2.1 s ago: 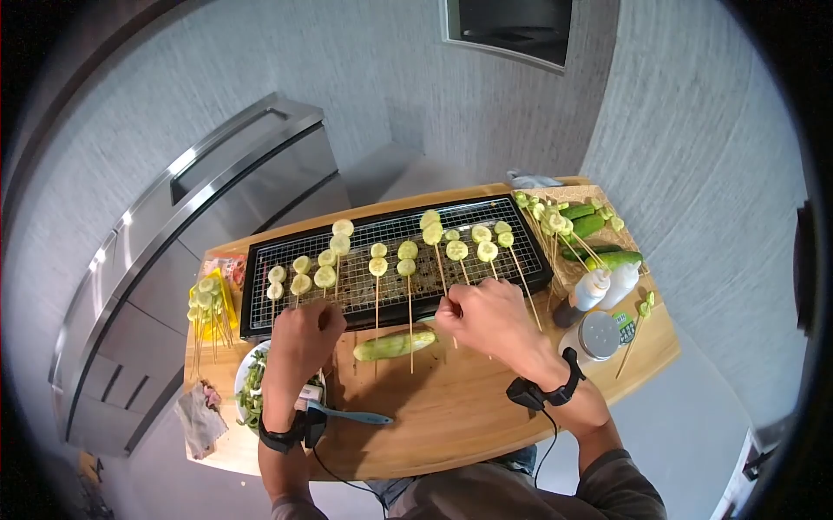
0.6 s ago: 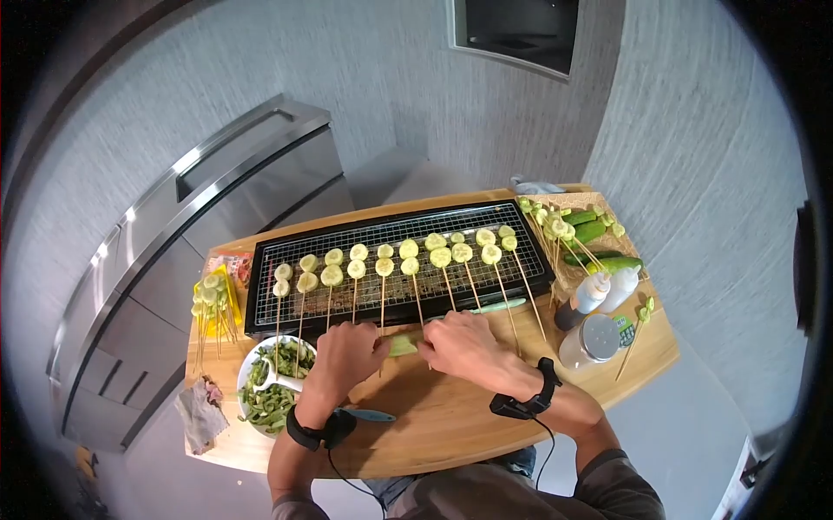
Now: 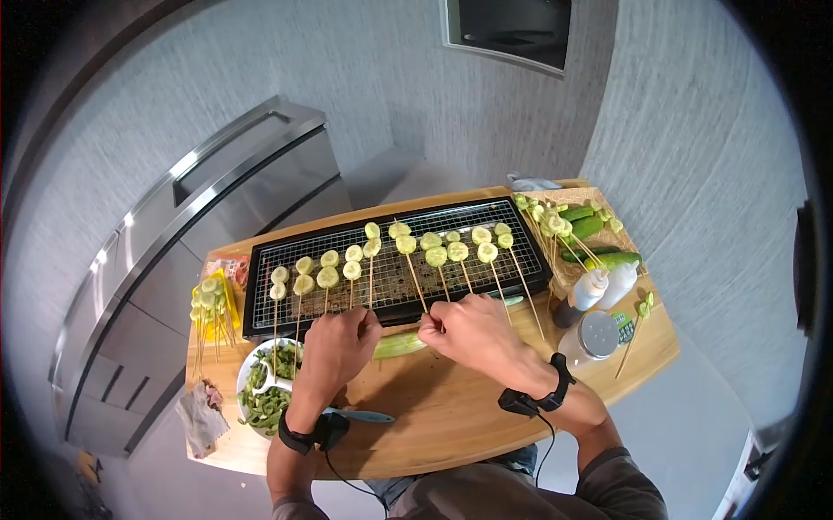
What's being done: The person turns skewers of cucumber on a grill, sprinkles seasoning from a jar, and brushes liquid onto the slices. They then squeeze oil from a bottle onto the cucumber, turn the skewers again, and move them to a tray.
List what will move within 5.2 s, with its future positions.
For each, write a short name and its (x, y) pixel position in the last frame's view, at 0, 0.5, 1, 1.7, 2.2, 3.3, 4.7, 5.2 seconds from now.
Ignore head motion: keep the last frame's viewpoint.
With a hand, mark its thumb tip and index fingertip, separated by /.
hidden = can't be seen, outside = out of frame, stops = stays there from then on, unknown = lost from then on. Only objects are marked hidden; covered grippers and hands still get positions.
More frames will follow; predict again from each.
cucumber slice skewer: (372, 247) (378, 266) stops
cucumber slice skewer: (406, 243) (411, 262) stops
cucumber slice skewer: (505, 240) (505, 240) (505, 240) (505, 241) (519, 230) (511, 242) stops
left hand: (371, 322)/(363, 328) (379, 330)/(364, 340) (312, 314)/(298, 320) (284, 334)/(275, 345) (271, 317)/(267, 328) (283, 324)/(280, 340) (302, 317)/(295, 329) (300, 314)/(299, 330)
right hand: (431, 322)/(443, 328) (428, 336)/(438, 337) (513, 284)/(527, 285) (523, 299)/(533, 298) (531, 290)/(536, 293) (531, 295)/(535, 293) (505, 273)/(517, 282) (500, 275)/(509, 281)

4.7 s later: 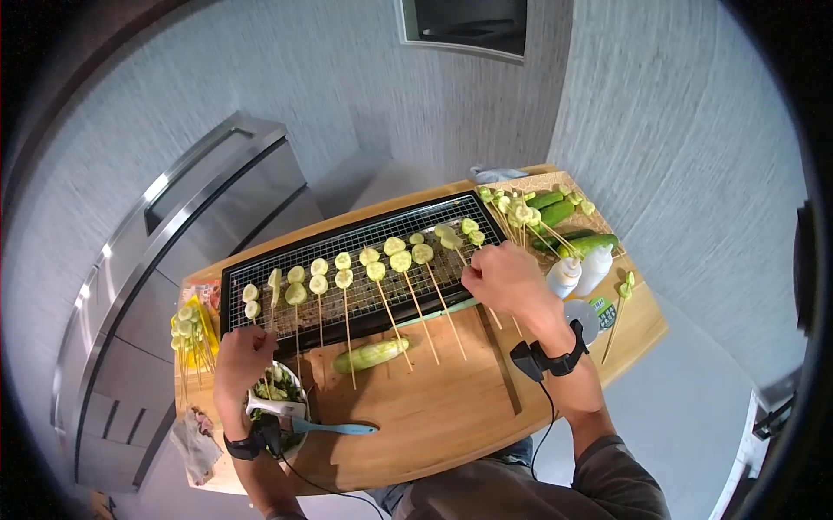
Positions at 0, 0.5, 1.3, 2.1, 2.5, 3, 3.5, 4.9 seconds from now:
cucumber slice skewer: (295, 294) (295, 294) (295, 294) (295, 294) (295, 294) (295, 294) (285, 276) (296, 293)
cucumber slice skewer: (422, 253) (422, 253) (422, 253) (422, 253) (422, 253) (422, 253) (421, 232) (423, 254)
left hand: (274, 337)/(269, 349) (270, 335)/(273, 350) (276, 344)/(266, 354) (275, 348)/(272, 367) (282, 350)/(275, 368) (308, 352)/(292, 357) (287, 335)/(285, 348) (325, 349)/(308, 355)
right hand: (471, 272)/(485, 279) (466, 275)/(477, 280) (451, 306)/(469, 303) (449, 311)/(465, 305) (450, 311)/(465, 305) (446, 313)/(464, 311) (446, 288)/(452, 291) (414, 334)/(436, 328)

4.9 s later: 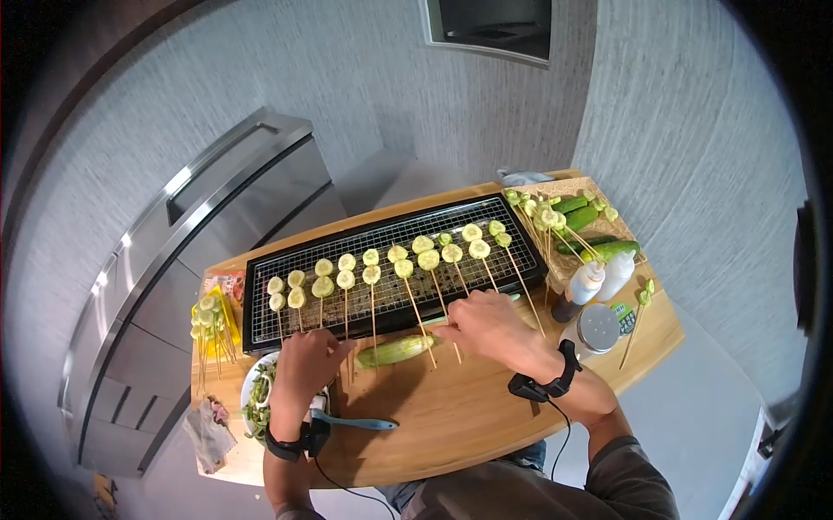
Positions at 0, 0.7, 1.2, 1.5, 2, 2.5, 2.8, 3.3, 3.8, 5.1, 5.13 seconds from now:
cucumber slice skewer: (345, 279) (337, 261) (346, 275) stops
cucumber slice skewer: (371, 274) (371, 274) (371, 274) (371, 274) (371, 274) (371, 272) (364, 252) (366, 271) stops
cucumber slice skewer: (404, 268) (404, 268) (404, 268) (404, 268) (404, 268) (404, 265) (390, 246) (395, 266) stops
cucumber slice skewer: (428, 260) (420, 239) (425, 257) stops
left hand: (350, 344)/(332, 349) (339, 326)/(332, 334) (345, 329)/(337, 339) (351, 336)/(339, 350) (377, 347)/(355, 353) (376, 350)/(361, 358) (362, 340)/(356, 345) (366, 346)/(356, 352) (367, 351)/(358, 357) (289, 349)/(271, 354) (288, 349)/(272, 354)
right hand: (439, 332)/(461, 327) (453, 304)/(460, 306) (447, 309)/(456, 313) (450, 318)/(465, 320) (423, 341)/(448, 334) (432, 340)/(446, 340) (433, 323)/(441, 324) (426, 331)/(436, 336) (423, 334)/(444, 338) (520, 291)/(529, 296) (520, 288)/(529, 295)

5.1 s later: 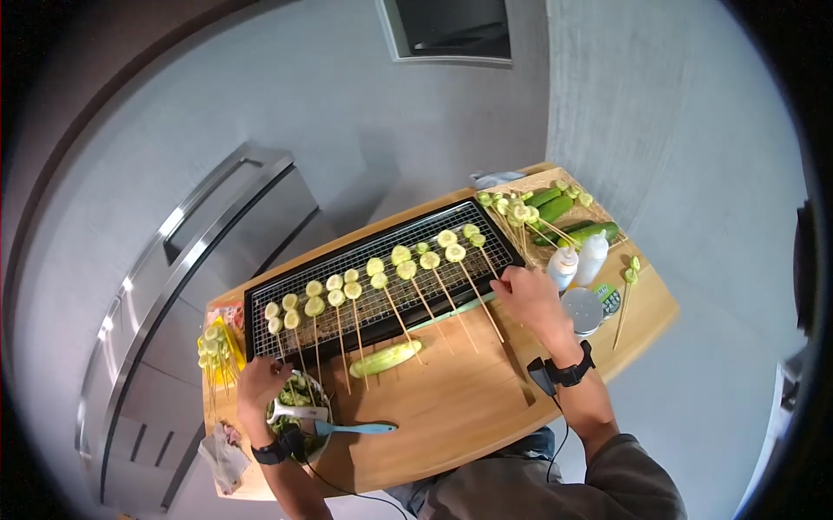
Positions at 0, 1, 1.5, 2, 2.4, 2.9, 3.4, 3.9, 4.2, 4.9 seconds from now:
cucumber slice skewer: (292, 318) (292, 318) (292, 318) (292, 318) (289, 318) (286, 293) (297, 309) (295, 313) stops
cucumber slice skewer: (454, 252) (454, 252) (454, 252) (454, 252) (454, 252) (442, 229) (453, 245) (457, 250) stops
left hand: (289, 367)/(275, 373) (270, 361)/(272, 372) (277, 370)/(276, 379) (302, 361)/(290, 375) (303, 364)/(297, 378) (285, 340)/(290, 351) (290, 349)/(297, 363) (291, 354)/(295, 368) (293, 361)/(294, 375) (310, 353)/(298, 361)
right hand: (498, 284)/(508, 289) (500, 278)/(509, 289) (502, 285)/(509, 275) (466, 291)/(487, 286) (472, 300)/(486, 287) (468, 259)/(484, 272) (472, 276)/(488, 282) (481, 285)/(496, 290) (482, 287)/(496, 292) (456, 308)/(476, 303)

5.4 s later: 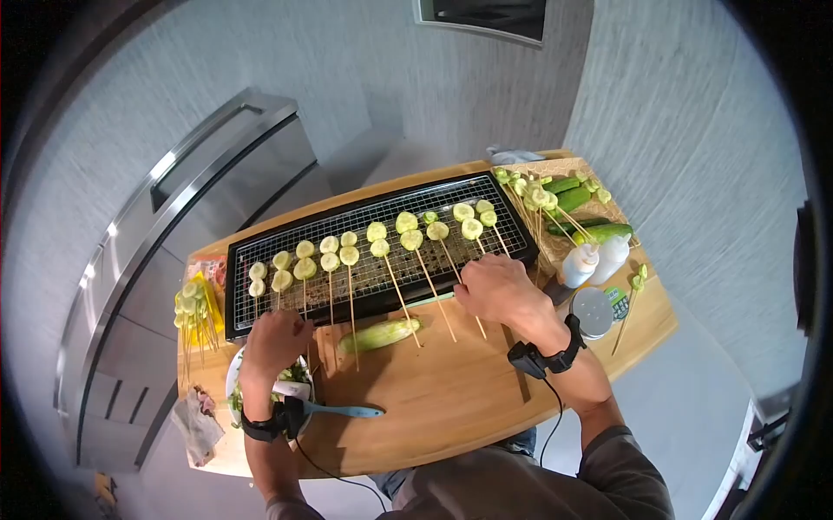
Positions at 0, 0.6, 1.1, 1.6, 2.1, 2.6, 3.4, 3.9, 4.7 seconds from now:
cucumber slice skewer: (329, 261) (329, 261) (329, 261) (329, 261) (329, 261) (314, 232) (327, 259) stops
cucumber slice skewer: (349, 255) (349, 255) (349, 255) (349, 255) (349, 255) (349, 255) (349, 255) (349, 255) (340, 223)
cucumber slice skewer: (380, 247) (380, 247) (380, 247) (380, 247) (380, 247) (380, 247) (380, 247) (380, 247) (386, 207)
cucumber slice skewer: (411, 239) (411, 239) (411, 239) (411, 239) (411, 239) (406, 210) (418, 238) stops
left hand: (310, 327)/(299, 334) (295, 307)/(294, 315) (304, 324)/(297, 335) (306, 320)/(296, 330) (345, 333)/(327, 342) (318, 309)/(315, 315) (329, 321)/(319, 334) (358, 336)/(338, 342) (339, 319)/(338, 325)
right hand: (462, 291)/(477, 291) (461, 274)/(470, 277) (468, 287)/(484, 295) (449, 294)/(466, 292) (434, 309)/(456, 305) (434, 283)/(443, 287) (437, 303)/(456, 308) (403, 332)/(429, 323) (418, 302)/(425, 303)

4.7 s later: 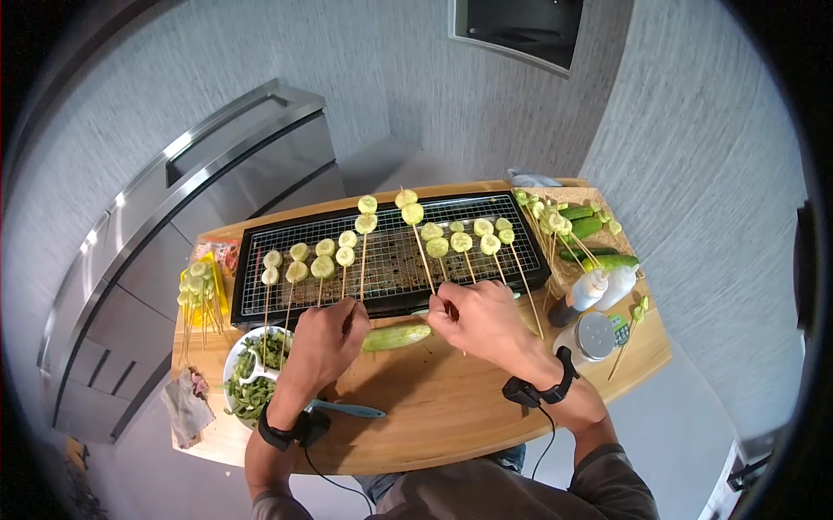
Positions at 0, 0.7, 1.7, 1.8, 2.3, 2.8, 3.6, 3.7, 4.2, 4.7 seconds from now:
cucumber slice skewer: (269, 276) (269, 276) (269, 276) (269, 276) (270, 277) (265, 256) (270, 269) (269, 272) (273, 278) (273, 278)
cucumber slice skewer: (366, 222) (375, 255) stops
cucumber slice skewer: (413, 213) (410, 250) stops
cucumber slice skewer: (506, 235) (506, 235) (506, 235) (506, 235) (506, 236) (522, 205) (512, 234) stops
left hand: (358, 316)/(355, 322) (371, 327)/(358, 339) (302, 301)/(290, 307) (274, 301)/(259, 310) (267, 324)/(254, 337) (254, 299)/(256, 313) (257, 308)/(260, 320) (259, 310)/(259, 324) (264, 320)/(258, 326) (297, 321)/(277, 328)
right hand: (438, 307)/(443, 309) (426, 328)/(443, 332) (517, 280)/(530, 275) (524, 281)/(534, 277) (525, 284)/(523, 280) (540, 257)/(545, 265) (525, 275)/(537, 275) (521, 277)/(532, 275) (502, 291)/(518, 288) (499, 298)/(518, 289)

